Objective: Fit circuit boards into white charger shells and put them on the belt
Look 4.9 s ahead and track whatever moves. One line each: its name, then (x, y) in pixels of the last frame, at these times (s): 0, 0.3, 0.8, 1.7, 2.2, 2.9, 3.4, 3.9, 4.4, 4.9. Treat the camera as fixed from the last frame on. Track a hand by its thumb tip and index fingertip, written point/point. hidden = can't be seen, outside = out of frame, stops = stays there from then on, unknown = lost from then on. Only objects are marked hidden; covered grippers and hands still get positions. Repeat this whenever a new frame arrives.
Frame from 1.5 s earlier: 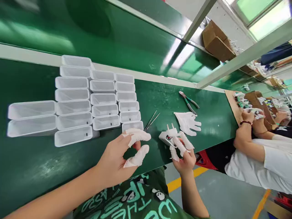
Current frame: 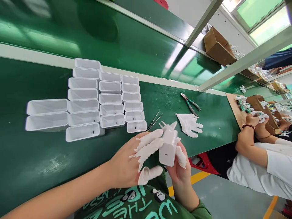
white charger shell with circuit board and plug cap: (168, 148) (161, 144) (167, 126) outside stops
left hand: (159, 164)/(164, 140) (153, 153)/(158, 132) (153, 154)/(155, 132) (136, 138)/(143, 122) (149, 143)/(160, 134) (138, 130)/(145, 129) (145, 127)/(148, 129) (139, 140)/(149, 130) (146, 131)/(150, 130) (146, 132)/(149, 131)
right hand: (177, 145)/(169, 140) (167, 144)/(157, 140) (175, 127)/(172, 124) (150, 148)/(149, 139) (151, 154)/(151, 158) (152, 155)/(151, 154) (175, 143)/(144, 141) (172, 166)/(153, 162) (185, 152)/(142, 145) (178, 167)/(138, 150)

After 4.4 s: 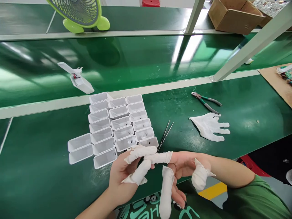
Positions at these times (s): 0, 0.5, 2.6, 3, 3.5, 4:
left hand: (151, 158)/(156, 154) (150, 161)/(155, 156) (146, 160)/(153, 152) (148, 166)/(153, 158) (162, 179)/(162, 176) (155, 157)/(159, 150)
right hand: (198, 184)/(149, 175) (192, 205)/(146, 180) (194, 153)/(154, 170) (205, 160)/(153, 166) (199, 154)/(169, 154) unknown

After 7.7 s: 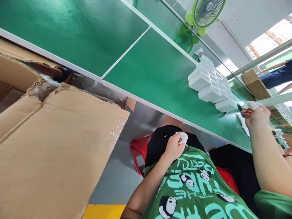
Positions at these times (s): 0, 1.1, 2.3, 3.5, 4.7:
empty white charger shell: (227, 106) (227, 106) (227, 106) (227, 106) (236, 109)
left hand: (189, 138)/(187, 138) (249, 146)/(258, 143) (244, 100)/(251, 98) (235, 103)/(240, 104) (240, 102)/(253, 94)
right hand: (247, 105)/(249, 103) (259, 97)/(259, 100) (238, 119)/(241, 120) (242, 116)/(246, 119) (246, 117)/(252, 119)

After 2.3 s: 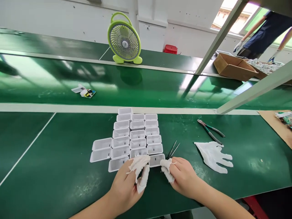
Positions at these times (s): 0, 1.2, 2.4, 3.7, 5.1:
empty white charger shell: (156, 160) (156, 160) (159, 164) (161, 166) (159, 161)
left hand: (144, 168)/(148, 164) (142, 169)/(147, 169) (142, 170)/(149, 158) (147, 171)/(152, 165) (147, 168)/(149, 169)

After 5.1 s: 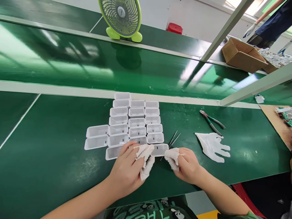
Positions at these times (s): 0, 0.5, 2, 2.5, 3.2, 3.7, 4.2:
metal tweezers: (172, 141) (171, 143) (172, 155) (171, 155) stops
left hand: (148, 156)/(150, 157) (146, 159)/(147, 165) (150, 170)/(145, 181) (151, 171)/(152, 171) (150, 171)/(153, 175) (149, 173)/(150, 179) (149, 173)/(149, 178)
right hand: (175, 159)/(172, 167) (180, 148)/(178, 152) (173, 158)/(167, 150) (169, 158)/(164, 151) (168, 156)/(163, 148) stops

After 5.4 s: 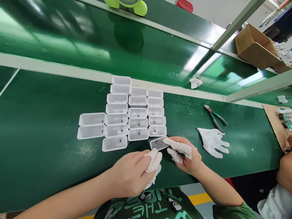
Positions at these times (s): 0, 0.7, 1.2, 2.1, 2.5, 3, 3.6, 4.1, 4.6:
left hand: (151, 167)/(146, 176) (152, 168)/(149, 175) stops

